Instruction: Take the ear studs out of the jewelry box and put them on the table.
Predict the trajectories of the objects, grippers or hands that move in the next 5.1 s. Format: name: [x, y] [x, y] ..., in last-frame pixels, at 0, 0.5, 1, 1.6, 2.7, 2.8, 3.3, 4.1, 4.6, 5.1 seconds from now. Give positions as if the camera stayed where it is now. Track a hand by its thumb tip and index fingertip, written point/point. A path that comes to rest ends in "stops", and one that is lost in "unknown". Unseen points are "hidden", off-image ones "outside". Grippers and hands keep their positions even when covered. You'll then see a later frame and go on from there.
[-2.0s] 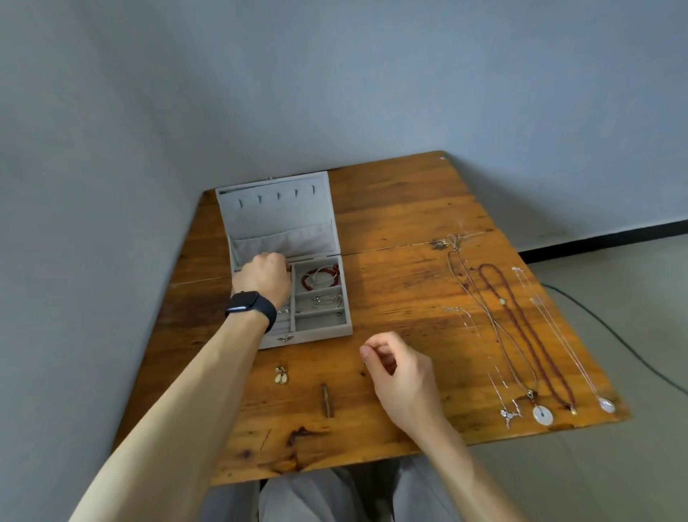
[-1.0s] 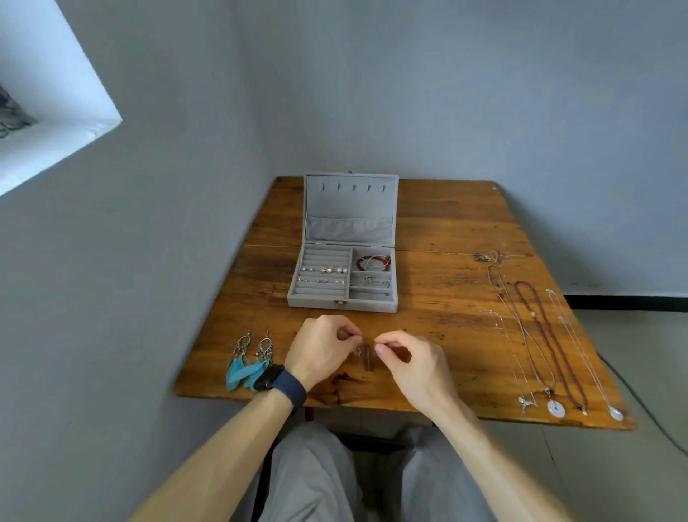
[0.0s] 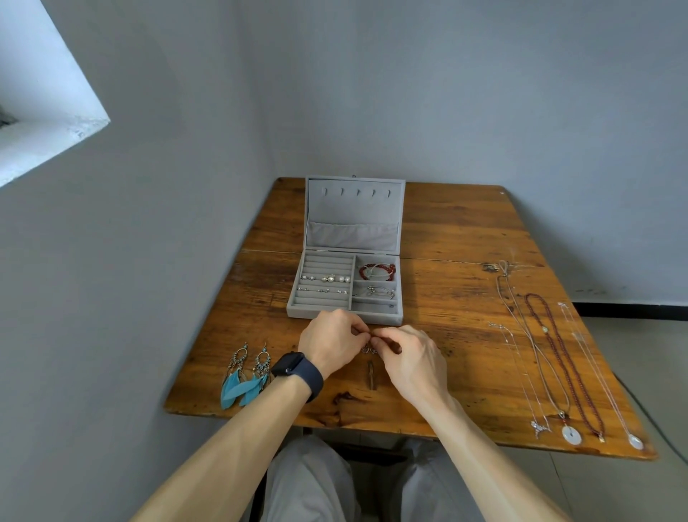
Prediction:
small pale bead stud: hidden hidden hidden [312, 279] [266, 299] [266, 299] [262, 295] [404, 349] stops
small pale bead stud: hidden hidden hidden hidden hidden hidden [349, 285] [410, 348] stops
left hand: [365, 327]/[368, 324] [347, 315]/[349, 308] [304, 298]/[294, 274] [310, 275]/[311, 274] [267, 300]/[264, 298] [265, 300]/[263, 298] [261, 295]/[259, 294] [401, 344]/[402, 341] [408, 348]/[403, 343] [411, 348]/[405, 343]
right hand: [374, 337]/[374, 328] [389, 351]/[391, 337] [389, 364]/[392, 335] [388, 363]/[391, 336] [303, 272]/[305, 269] [301, 271]/[303, 270] [350, 289]/[349, 287] [415, 353]/[412, 348] [419, 357]/[419, 344] [417, 355]/[417, 344]

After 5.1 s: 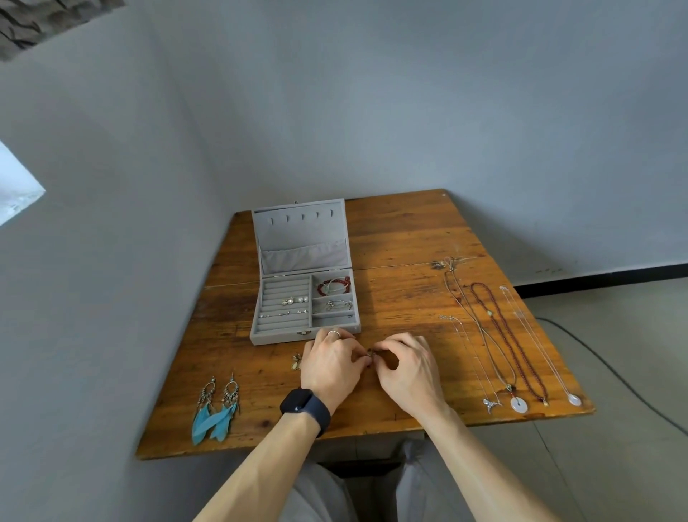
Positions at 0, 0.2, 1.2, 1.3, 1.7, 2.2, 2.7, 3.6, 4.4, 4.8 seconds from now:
sparkly flower stud: hidden hidden hidden hidden hidden [273, 306] [318, 321] [400, 348] stops
sparkly flower stud: hidden hidden hidden hidden [290, 301] [383, 368] [381, 378] [410, 352] stops
left hand: [369, 352]/[365, 349] [368, 350]/[364, 348] [303, 380]/[270, 351] [300, 381]/[269, 352] [300, 384]/[270, 358] [300, 382]/[271, 355] [286, 297]/[278, 297] [396, 344]/[396, 336] [400, 346]/[405, 337] [399, 345]/[404, 338]
right hand: [376, 357]/[376, 347] [376, 358]/[376, 348] [306, 312]/[304, 299] [293, 296]/[294, 283] [288, 299]/[294, 293] [384, 373]/[384, 369] [382, 380]/[385, 380] [413, 359]/[414, 353] [412, 357]/[414, 350] [412, 358]/[415, 347]

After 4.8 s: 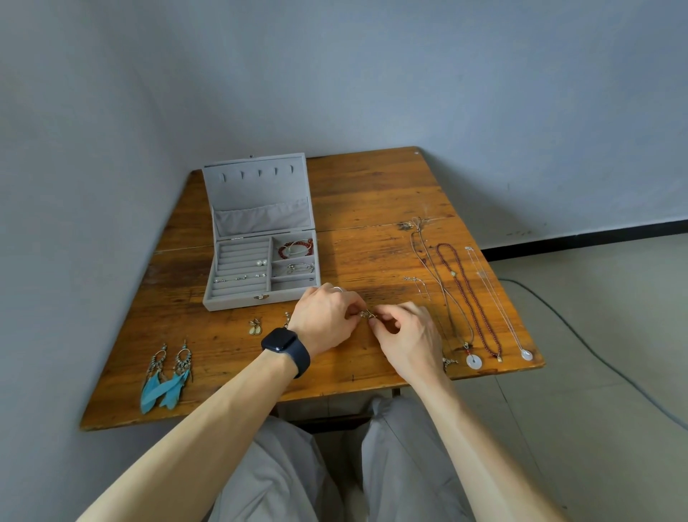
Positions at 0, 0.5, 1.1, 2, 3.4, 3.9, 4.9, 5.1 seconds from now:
large pearl stud: [259, 263] [259, 263] [259, 263] hidden hidden [245, 279] [242, 359] [244, 358]
large pearl stud: [264, 263] [264, 263] [264, 263] hidden [318, 347] [322, 349] [247, 360] [252, 355]
left hand: [359, 307]/[365, 300] [353, 305]/[361, 300] [348, 306]/[353, 296] [263, 342]/[226, 309] [255, 257]/[256, 250] [245, 281]/[243, 277] [236, 362]/[237, 347] [236, 362]/[235, 345]
right hand: [373, 320]/[376, 309] [373, 316]/[376, 308] [373, 324]/[379, 306] [258, 257]/[264, 245] [317, 354]/[320, 346] [321, 355]/[321, 347] [249, 364]/[245, 357] [253, 365]/[249, 351]

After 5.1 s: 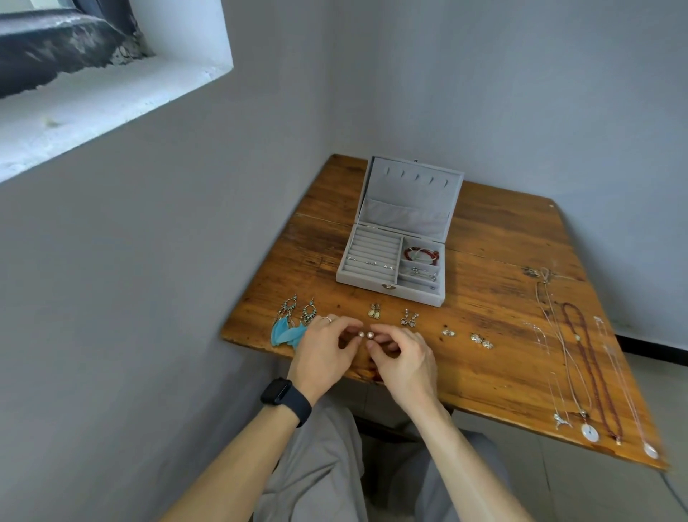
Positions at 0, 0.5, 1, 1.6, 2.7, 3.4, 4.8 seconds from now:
small silver stud: hidden hidden hidden hidden hidden [349, 258] [401, 349]
left hand: [358, 335]/[360, 321] [364, 337]/[360, 326] [359, 333]/[359, 320] [358, 334]/[360, 317] [311, 257]/[308, 239] [349, 253]/[351, 246] [398, 344]/[398, 345]
right hand: [370, 344]/[371, 331] [374, 342]/[374, 336] [371, 343]/[375, 332] [371, 349]/[374, 333] [353, 254]/[352, 256] [419, 363]/[419, 357] [412, 355]/[411, 351]

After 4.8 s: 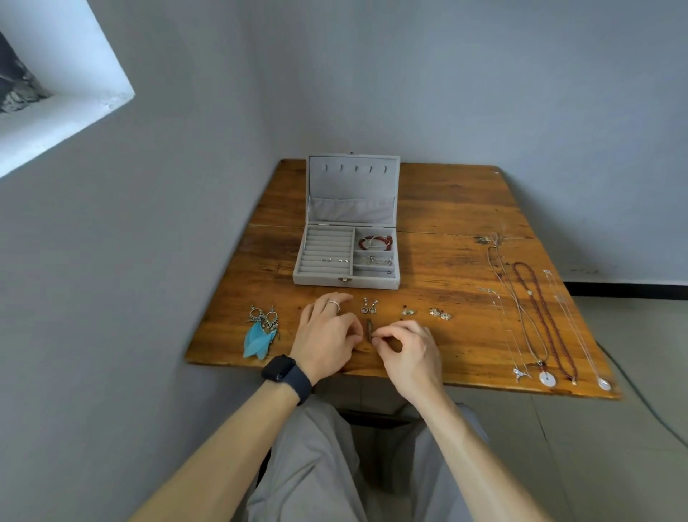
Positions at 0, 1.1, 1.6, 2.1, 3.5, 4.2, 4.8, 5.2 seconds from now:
tiny metal stud: hidden hidden hidden hidden hidden [325, 258] [393, 315] [400, 338]
tiny metal stud: hidden hidden hidden hidden [396, 343] [396, 342] [413, 336] [411, 339]
left hand: [359, 333]/[360, 333] [354, 332]/[354, 317] [329, 341]/[311, 307] [328, 343]/[310, 310] [328, 343]/[311, 312] [322, 255]/[319, 257] [391, 309]/[390, 307] [399, 330]/[399, 328]
right hand: [375, 340]/[374, 336] [375, 340]/[379, 333] [383, 356]/[388, 336] [346, 279]/[347, 264] [401, 348]/[400, 345] [402, 347]/[400, 346] [417, 342]/[416, 339] [413, 342]/[413, 338]

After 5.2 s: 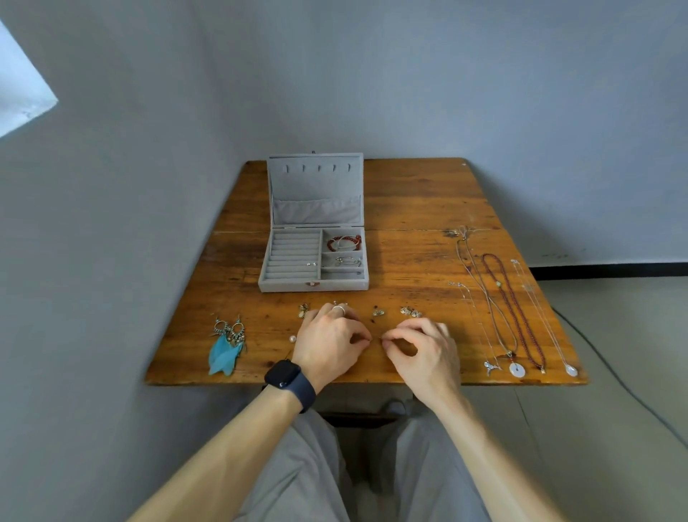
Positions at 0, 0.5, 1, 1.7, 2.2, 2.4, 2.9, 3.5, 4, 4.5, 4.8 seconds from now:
tiny crystal stud: [308, 264] [308, 264] [308, 264] [308, 264] [308, 264] [308, 264] [308, 264] hidden hidden [411, 340] [411, 340]
tiny crystal stud: [314, 264] [314, 264] [314, 264] [314, 264] [313, 262] [313, 263] [384, 326] [401, 332] [404, 330] [418, 341] [416, 342]
left hand: [369, 333]/[370, 330] [374, 334]/[376, 330] [372, 334]/[372, 326] [309, 347]/[280, 311] [306, 346]/[277, 311] [304, 348]/[276, 313] [292, 261]/[289, 246] [299, 264]/[307, 263] [316, 262]/[317, 265] [408, 332]/[409, 329] [410, 331]/[411, 331]
right hand: [385, 343]/[385, 339] [383, 343]/[384, 335] [383, 343]/[385, 335] [371, 313]/[367, 305] [313, 261]/[317, 255] [313, 261]/[318, 257] [385, 334]/[382, 331] [404, 337]/[402, 332] [406, 335]/[403, 331] [425, 347]/[423, 343] [422, 347]/[421, 342]

